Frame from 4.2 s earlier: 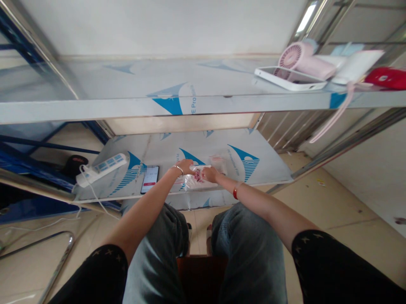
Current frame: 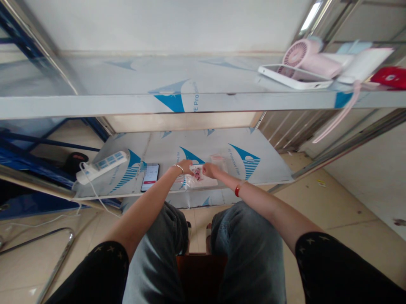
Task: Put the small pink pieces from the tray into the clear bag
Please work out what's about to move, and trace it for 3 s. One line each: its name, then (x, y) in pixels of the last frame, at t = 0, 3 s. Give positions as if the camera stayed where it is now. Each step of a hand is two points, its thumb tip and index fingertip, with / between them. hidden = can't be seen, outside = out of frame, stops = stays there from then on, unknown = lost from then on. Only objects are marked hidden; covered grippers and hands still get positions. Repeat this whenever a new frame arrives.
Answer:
right hand: (203, 172)/(206, 174) (195, 166)/(198, 168)

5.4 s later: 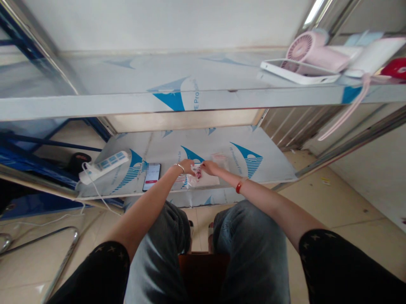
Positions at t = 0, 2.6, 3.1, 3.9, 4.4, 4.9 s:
small clear plastic bag: (196, 167) (195, 167) (195, 167) (195, 163) (197, 159) (199, 159)
left hand: (195, 177)/(194, 168) (190, 171)/(191, 171) (190, 171)/(190, 171) (190, 166)/(190, 167) (192, 163)/(193, 163) (197, 157)/(194, 157)
right hand: (200, 165)/(202, 169) (200, 176)/(201, 174) (199, 174)/(200, 173) (200, 164)/(199, 163) (203, 161)/(197, 159) (204, 162)/(202, 159)

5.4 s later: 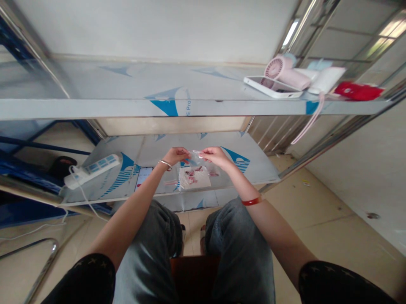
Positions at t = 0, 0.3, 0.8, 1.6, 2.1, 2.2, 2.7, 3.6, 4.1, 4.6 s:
left hand: (192, 156)/(189, 156) (192, 156)/(189, 155) (193, 153)/(189, 154) (193, 155)/(190, 155) (192, 155)/(190, 156) (193, 156)/(191, 156) (192, 158)/(191, 160) (194, 158)/(194, 160) (195, 162)/(195, 163) (194, 165)/(195, 166)
right hand: (199, 155)/(199, 156) (201, 152)/(202, 152) (202, 151)/(201, 152) (203, 153)/(203, 153) (202, 153)/(203, 154) (202, 154)/(203, 155) (200, 156)/(200, 157) (200, 158)/(198, 158) (199, 160)/(196, 161) (198, 167)/(196, 167)

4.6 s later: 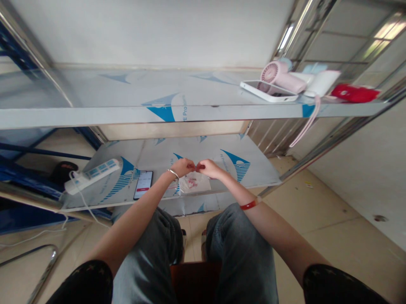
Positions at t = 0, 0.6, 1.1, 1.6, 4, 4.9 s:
small clear plastic bag: (196, 168) (194, 172) (191, 175) (192, 177) (211, 168) (211, 165)
left hand: (194, 169)/(195, 170) (191, 172)/(188, 175) (191, 177)/(187, 177) (193, 181)/(191, 179) (175, 177)/(175, 172) (171, 174)/(170, 170)
right hand: (198, 171)/(196, 171) (195, 173)/(195, 175) (192, 178)/(192, 180) (194, 181)/(192, 181) (214, 170)/(215, 168) (207, 163)/(213, 160)

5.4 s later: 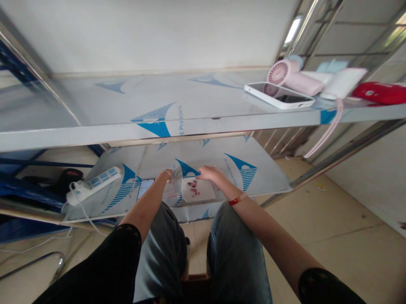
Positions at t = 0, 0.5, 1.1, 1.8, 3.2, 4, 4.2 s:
small clear plastic bag: (176, 173) (182, 175) (182, 176) (189, 176) (192, 175) stops
left hand: (170, 184)/(173, 180) (177, 172)/(179, 174) (182, 171)/(183, 172) (190, 170)/(187, 171) (193, 174)/(192, 176) (190, 171)/(190, 173) (187, 170)/(187, 172)
right hand: (197, 179)/(200, 176) (187, 179)/(186, 178) (187, 177)/(185, 179) (190, 174)/(191, 177) (193, 172)/(193, 176) stops

